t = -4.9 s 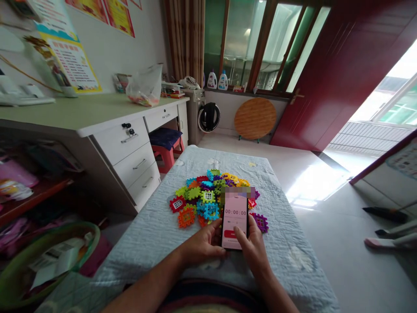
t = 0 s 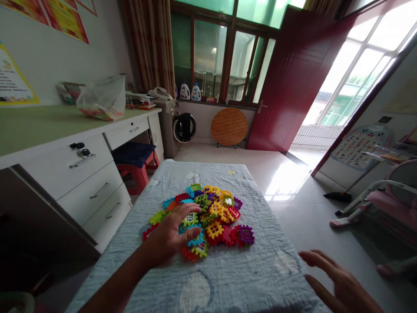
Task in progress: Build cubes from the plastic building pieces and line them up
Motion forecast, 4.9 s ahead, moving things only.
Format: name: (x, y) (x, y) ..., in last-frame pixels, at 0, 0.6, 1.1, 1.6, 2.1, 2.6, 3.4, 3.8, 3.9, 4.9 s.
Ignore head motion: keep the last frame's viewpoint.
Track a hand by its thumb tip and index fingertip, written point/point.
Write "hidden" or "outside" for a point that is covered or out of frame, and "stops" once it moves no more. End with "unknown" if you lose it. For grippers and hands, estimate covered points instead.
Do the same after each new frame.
pile of colorful plastic building pieces: (201, 217) (204, 221) (203, 227) stops
yellow square frame piece: hidden hidden hidden hidden hidden hidden (222, 180) (230, 189) (230, 189) (228, 198)
left hand: (199, 229)/(202, 212) (203, 186)/(201, 184) (201, 206)/(204, 198) (195, 207)/(196, 200) (198, 204)/(200, 199) (185, 196)/(185, 196) (184, 199)/(185, 199) (185, 199)/(186, 199) (184, 199)/(185, 199) (178, 201)/(177, 198)
right hand: (294, 268)/(287, 250) (227, 188)/(224, 188) (225, 198)/(221, 199) (230, 198)/(223, 192) (229, 199)/(225, 199) (229, 206)/(225, 198) (223, 178)/(223, 186) (231, 192)/(230, 183) (232, 193)/(229, 184) (229, 204)/(226, 196)

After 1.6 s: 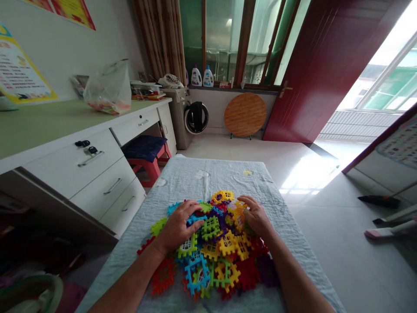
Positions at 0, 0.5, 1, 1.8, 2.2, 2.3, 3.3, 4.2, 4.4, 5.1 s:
yellow square frame piece: hidden hidden hidden (234, 184) (245, 194) (244, 194) (243, 206) (220, 180) stops
left hand: (202, 221)/(204, 211) (206, 221)/(208, 212) (191, 206)/(193, 203) (190, 208)/(192, 207) (191, 208)/(193, 207) (190, 209)/(192, 206) (184, 209)/(184, 204) stops
right hand: (245, 209)/(237, 200) (244, 211)/(239, 209) (243, 218)/(239, 207) (236, 182)/(236, 192) (246, 198)/(245, 186) (247, 199)/(244, 188) (243, 215)/(239, 204) (219, 187)/(218, 178) stops

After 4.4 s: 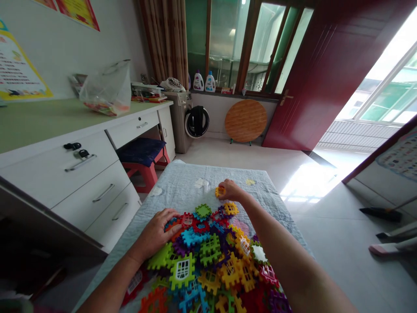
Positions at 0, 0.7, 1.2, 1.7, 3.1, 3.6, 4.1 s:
purple square frame piece: hidden hidden hidden hidden (232, 220) (230, 229) (245, 202)
right hand: (219, 198)/(219, 190) (218, 200)/(218, 191) (220, 201)/(218, 191) (222, 201)/(220, 190) (235, 228)/(226, 215) (234, 242)/(225, 231) (247, 204)/(247, 204)

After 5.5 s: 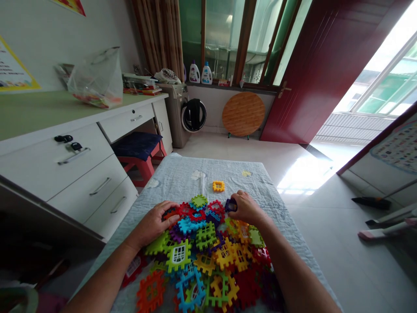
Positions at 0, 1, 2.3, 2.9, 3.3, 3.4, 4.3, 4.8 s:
purple square frame piece: (231, 205) (233, 187) stops
light blue square frame piece: (197, 219) (197, 219) (197, 219) (197, 219) (197, 219) (197, 219) (211, 224) (220, 215)
left hand: (180, 216)/(181, 208) (181, 215)/(183, 205) (182, 204)/(182, 201) (185, 209)/(184, 207) stops
right hand: (230, 215)/(232, 205) (234, 193)/(231, 183) (233, 191)/(232, 178) (229, 216)/(217, 209) (223, 226)/(212, 223) (226, 226)/(216, 223) (217, 226)/(207, 224) (220, 216)/(220, 209)

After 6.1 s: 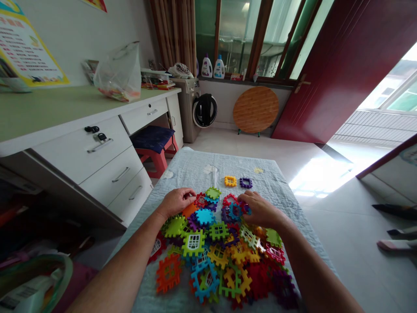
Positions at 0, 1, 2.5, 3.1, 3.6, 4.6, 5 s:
light blue square frame piece: (238, 210) (263, 210) (272, 219) (272, 215) (261, 182) stops
right hand: (246, 217)/(240, 207) (262, 215)/(261, 206) (271, 227)/(266, 212) (271, 222)/(267, 209) (261, 189)/(258, 178) stops

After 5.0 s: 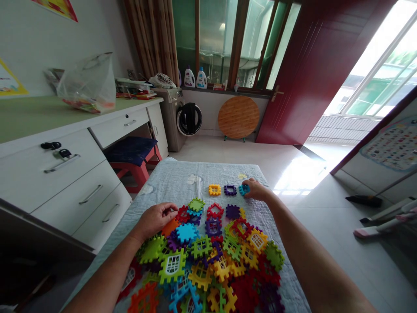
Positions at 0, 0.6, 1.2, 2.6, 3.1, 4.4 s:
left hand: (178, 212)/(177, 213) (178, 212)/(177, 213) (178, 212)/(177, 213) (176, 212)/(177, 213) (176, 212)/(178, 212) (173, 227)/(178, 207)
right hand: (247, 196)/(242, 186) (251, 197)/(250, 183) (251, 208)/(247, 200) (217, 244)/(208, 213) (204, 264)/(193, 225) (205, 262)/(196, 234)

